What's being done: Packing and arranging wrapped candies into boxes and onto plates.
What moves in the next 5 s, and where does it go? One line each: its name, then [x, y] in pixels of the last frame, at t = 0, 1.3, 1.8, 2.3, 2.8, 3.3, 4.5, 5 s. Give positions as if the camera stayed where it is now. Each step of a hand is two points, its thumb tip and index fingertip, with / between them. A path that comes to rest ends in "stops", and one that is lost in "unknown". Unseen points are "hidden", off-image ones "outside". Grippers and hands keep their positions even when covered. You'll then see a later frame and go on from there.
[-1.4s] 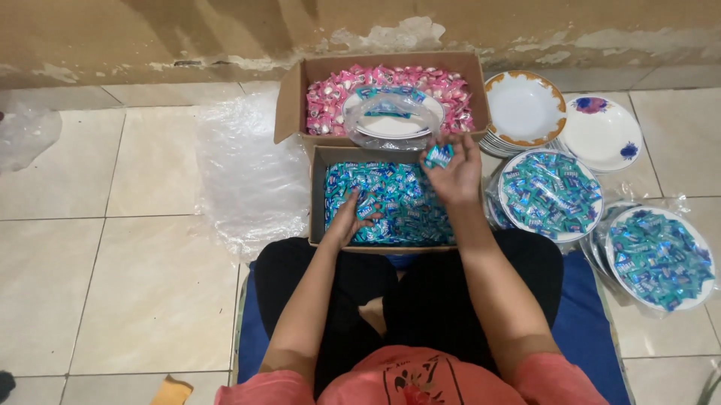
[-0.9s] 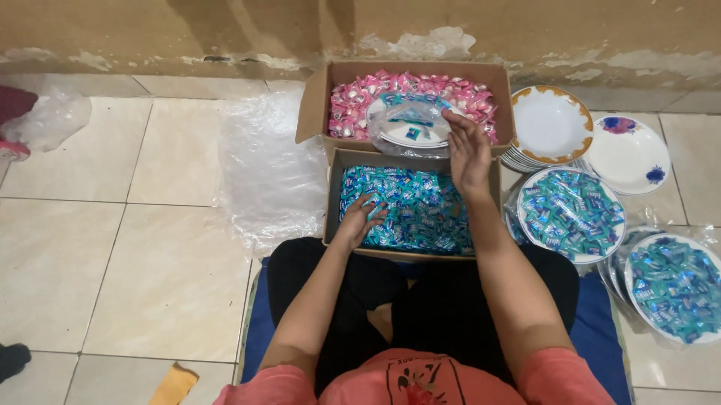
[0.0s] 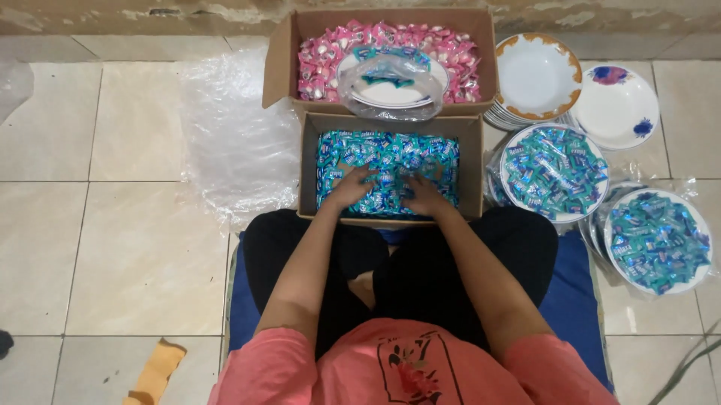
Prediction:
handful of blue wrapped candies: hidden [411, 193] [408, 194] [409, 193] [414, 187] [403, 90] hidden hidden
left hand: [374, 181]/[379, 171] [361, 189]/[364, 189] [364, 212]/[373, 212] [368, 215]/[369, 216] [355, 180]/[352, 181] [365, 193]/[368, 178] [368, 222]/[370, 195] [358, 216]/[361, 215]
right hand: [400, 201]/[403, 177] [411, 183]/[418, 172] [414, 185]/[415, 174] [414, 178]/[417, 170] [414, 178]/[422, 165] [413, 108]/[403, 74] [405, 219]/[401, 192] [406, 203]/[407, 193]

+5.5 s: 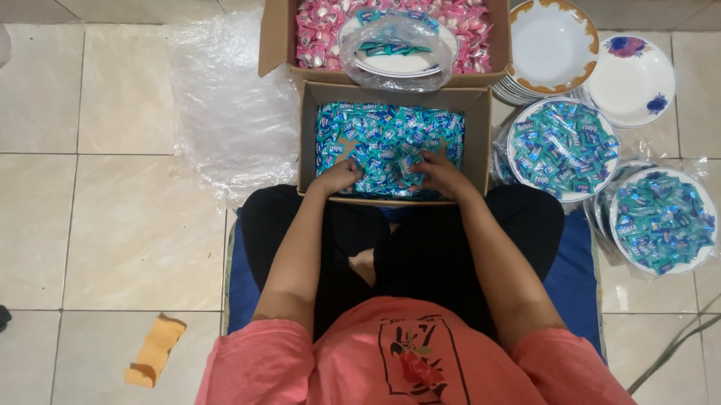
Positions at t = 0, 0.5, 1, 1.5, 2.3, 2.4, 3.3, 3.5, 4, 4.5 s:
handful of blue wrapped candies: [410, 169] [413, 170] [414, 159] [426, 51] hidden hidden hidden hidden hidden hidden
handful of blue wrapped candies: [358, 170] [354, 168] [351, 172] [349, 164] [381, 54] [378, 44] hidden hidden hidden hidden
left hand: [360, 176]/[356, 175] [358, 170]/[355, 166] [355, 167]/[357, 163] [352, 165]/[357, 153] [375, 12]/[375, 11] outside/[371, 12] [376, 197]/[377, 178] [361, 189]/[364, 184] [358, 191]/[361, 187] [362, 157]/[360, 149]
right hand: [410, 166]/[420, 153] [414, 163]/[411, 156] [424, 147]/[411, 141] [417, 61]/[414, 43] [409, 162]/[402, 155] [408, 158]/[403, 153] [394, 191]/[395, 168] [403, 182]/[405, 172] [405, 194]/[412, 183] [410, 157]/[420, 149]

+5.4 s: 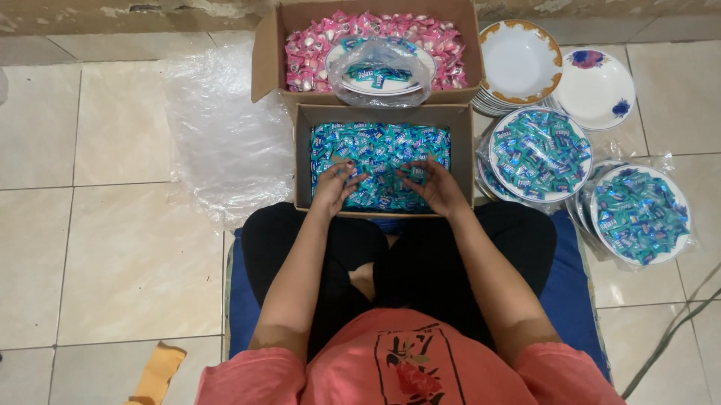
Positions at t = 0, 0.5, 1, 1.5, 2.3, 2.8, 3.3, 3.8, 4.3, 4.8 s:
handful of blue wrapped candies: [415, 175] [403, 73] hidden hidden hidden hidden hidden hidden hidden hidden
handful of blue wrapped candies: [350, 178] [353, 177] [360, 138] hidden hidden hidden hidden hidden hidden hidden
handful of blue wrapped candies: hidden hidden hidden hidden hidden hidden [412, 181] [405, 180] [408, 180] [402, 81]
left hand: [352, 164]/[353, 163] [346, 165]/[352, 160] [359, 123]/[360, 119] [320, 85]/[353, 79] [353, 206]/[360, 196] [352, 178]/[353, 180] [345, 173]/[350, 174] [342, 169]/[346, 171] [334, 172]/[345, 164] [338, 176]/[347, 169]
right hand: [431, 157]/[414, 163] [399, 71]/[396, 62] [416, 141]/[411, 146] [400, 178]/[400, 178] [393, 197]/[390, 193] [402, 207]/[399, 198] [409, 173]/[415, 169] [411, 172]/[414, 170] [415, 172]/[416, 162] [399, 86]/[390, 77]

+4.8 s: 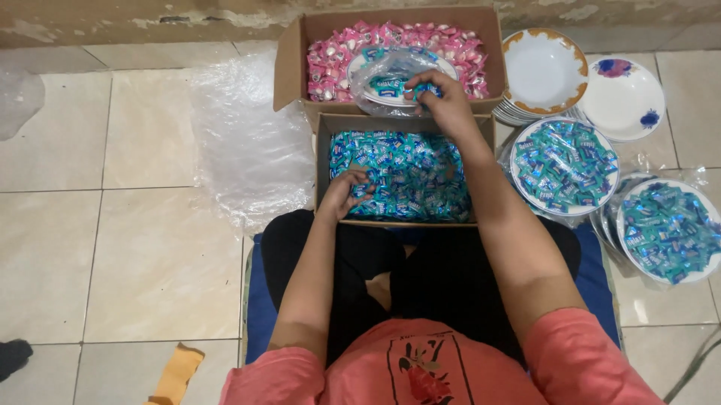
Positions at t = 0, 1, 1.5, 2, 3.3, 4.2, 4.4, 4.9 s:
handful of blue wrapped candies: [359, 189] [389, 90] hidden hidden hidden hidden hidden hidden
handful of blue wrapped candies: hidden hidden hidden hidden [421, 190] [423, 191] [422, 186] [420, 88]
left hand: [355, 183]/[364, 176] [373, 74]/[379, 57] [376, 222]/[384, 203] [366, 214]/[373, 212] [358, 214]/[363, 199] [357, 211]/[358, 207] [369, 193]/[364, 189] [373, 203]/[371, 192]
right hand: [421, 96]/[412, 87] [419, 204]/[412, 198] [406, 224]/[406, 201] [420, 208]/[413, 204] [428, 174]/[425, 172] [428, 175]/[422, 173] [429, 170]/[423, 167] [431, 108]/[416, 67]

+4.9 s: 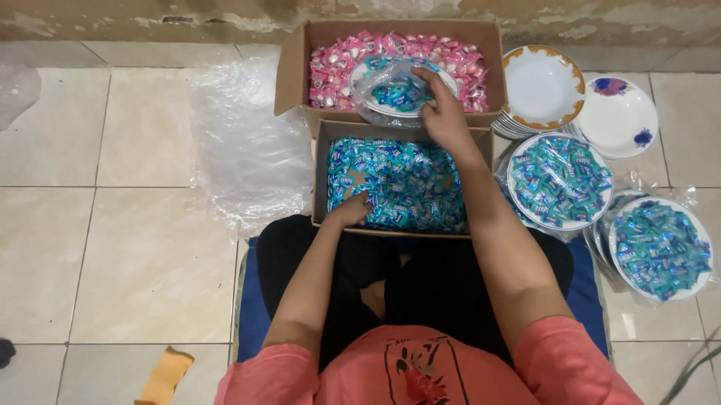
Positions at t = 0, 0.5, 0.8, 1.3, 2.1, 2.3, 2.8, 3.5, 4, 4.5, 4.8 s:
handful of blue wrapped candies: [370, 200] [388, 133] [405, 81] hidden hidden hidden hidden hidden hidden hidden hidden
handful of blue wrapped candies: hidden hidden hidden hidden [411, 196] [416, 195] [420, 192] [426, 189] [432, 116] hidden hidden
handful of blue wrapped candies: hidden hidden hidden hidden [374, 194] [365, 190] [363, 189] [362, 187] [359, 189] [356, 182] [381, 106]
left hand: [369, 205]/[367, 194] [384, 146]/[384, 131] [415, 110]/[398, 63] [373, 193]/[379, 178] [377, 189]/[379, 188] [369, 187]/[364, 183] [364, 185]/[357, 184] [364, 187]/[368, 182] [362, 183]/[365, 184] [357, 178]/[353, 182] [390, 115]/[379, 121]
right hand: [429, 112]/[416, 71] [433, 201]/[432, 185] [429, 202]/[426, 188] [401, 211]/[405, 186] [416, 185]/[423, 176] [421, 184]/[431, 181] [427, 185]/[426, 178] [436, 169]/[432, 170] [438, 98]/[431, 97] [429, 106]/[425, 102] [436, 183]/[430, 184]

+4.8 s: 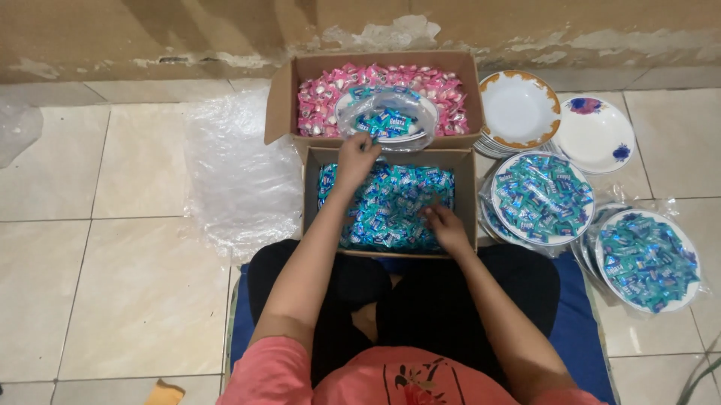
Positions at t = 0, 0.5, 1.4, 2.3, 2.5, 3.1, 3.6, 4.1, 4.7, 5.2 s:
handful of blue wrapped candies: [367, 141] [377, 128] hidden hidden hidden hidden hidden hidden hidden hidden
handful of blue wrapped candies: hidden hidden hidden [401, 222] [401, 222] [404, 223] [399, 121] hidden hidden hidden
handful of blue wrapped candies: hidden hidden hidden [357, 222] [357, 222] [356, 217] [352, 210] [362, 161] hidden hidden
left hand: [377, 148]/[367, 154] [387, 155]/[393, 144] [366, 244]/[371, 236] [356, 209]/[356, 204] [354, 206]/[352, 202] [351, 208]/[357, 201] [353, 207]/[354, 197] [360, 161]/[369, 151] [340, 174]/[350, 169] [356, 250]/[366, 240]
right hand: [425, 210]/[420, 211] [418, 219]/[416, 217] [398, 246]/[389, 240] [408, 212]/[408, 202] [409, 213]/[408, 202] [410, 211]/[408, 202] [395, 123]/[387, 107] [416, 182]/[410, 176] [409, 217]/[408, 205] [394, 254]/[385, 232]

